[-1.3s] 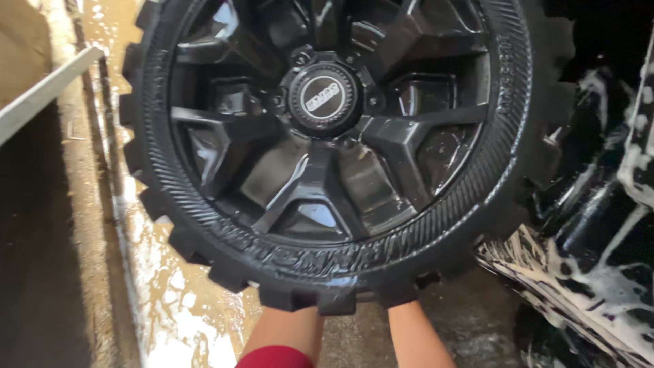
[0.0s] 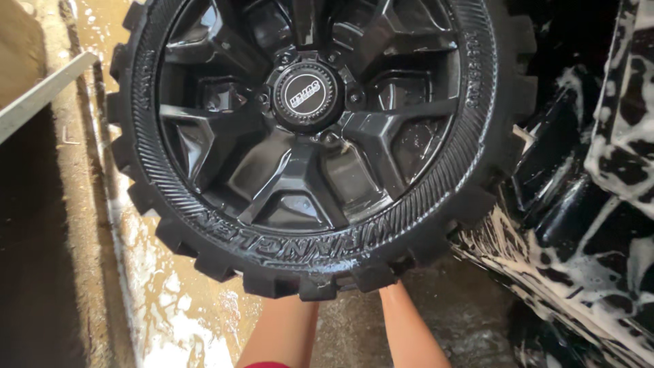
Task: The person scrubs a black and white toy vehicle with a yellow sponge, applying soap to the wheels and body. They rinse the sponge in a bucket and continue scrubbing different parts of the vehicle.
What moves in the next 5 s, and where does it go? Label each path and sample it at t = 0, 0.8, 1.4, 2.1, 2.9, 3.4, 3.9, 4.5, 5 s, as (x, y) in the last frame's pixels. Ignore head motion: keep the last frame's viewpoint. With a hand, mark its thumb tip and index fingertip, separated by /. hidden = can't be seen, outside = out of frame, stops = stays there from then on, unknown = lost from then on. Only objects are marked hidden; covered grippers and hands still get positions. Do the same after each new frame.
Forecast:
black toy vehicle front wheel: (305, 95) (335, 69) (323, 66) (312, 51) (294, 54) (305, 52) (315, 63) outside (319, 16)
yellow sponge: hidden hidden (346, 233) (465, 169) hidden hidden hidden hidden hidden
left hand: (317, 187)/(323, 186) (319, 219)/(322, 214) (343, 230)/(354, 230) (127, 193)/(199, 154) (109, 205)/(216, 144) (147, 182)/(190, 146) (74, 149)/(214, 121) (57, 137)/(223, 122) (321, 65)/(337, 101)
right hand: (361, 226)/(371, 218) (378, 229)/(396, 216) (352, 235)/(362, 218) (515, 127)/(452, 74) (241, 212)/(252, 166) (494, 139)/(429, 107) (312, 198)/(263, 175) outside (447, 180)/(558, 181)

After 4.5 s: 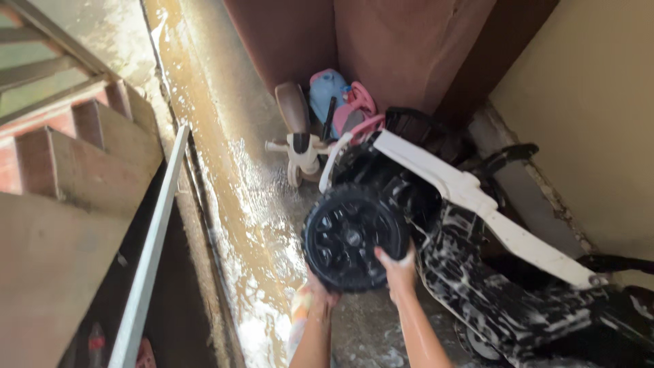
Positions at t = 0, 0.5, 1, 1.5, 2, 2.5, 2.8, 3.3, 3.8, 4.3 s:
black toy vehicle front wheel: (354, 238) (356, 236) (352, 239) (335, 226) (361, 233) (365, 245) (347, 263) (310, 237) stops
yellow sponge: hidden hidden (355, 188) hidden hidden hidden hidden (334, 195) (404, 227) (310, 165)
left hand: (308, 254)/(332, 243) (349, 200)/(355, 212) (351, 188)/(351, 190) (386, 184)/(382, 181) (371, 192)/(368, 195) (384, 207)/(370, 199) (355, 210)/(347, 207) (313, 198)/(320, 198) (311, 168)/(322, 154) (312, 165)/(322, 163)
right hand: (375, 249)/(406, 235) (378, 262)/(407, 256) (379, 264)/(405, 254) (373, 245)/(403, 221) (371, 241)/(394, 216) (379, 257)/(407, 237) (370, 275)/(398, 269) (328, 199)/(339, 207) (391, 225)/(407, 230) (308, 160)/(324, 163)

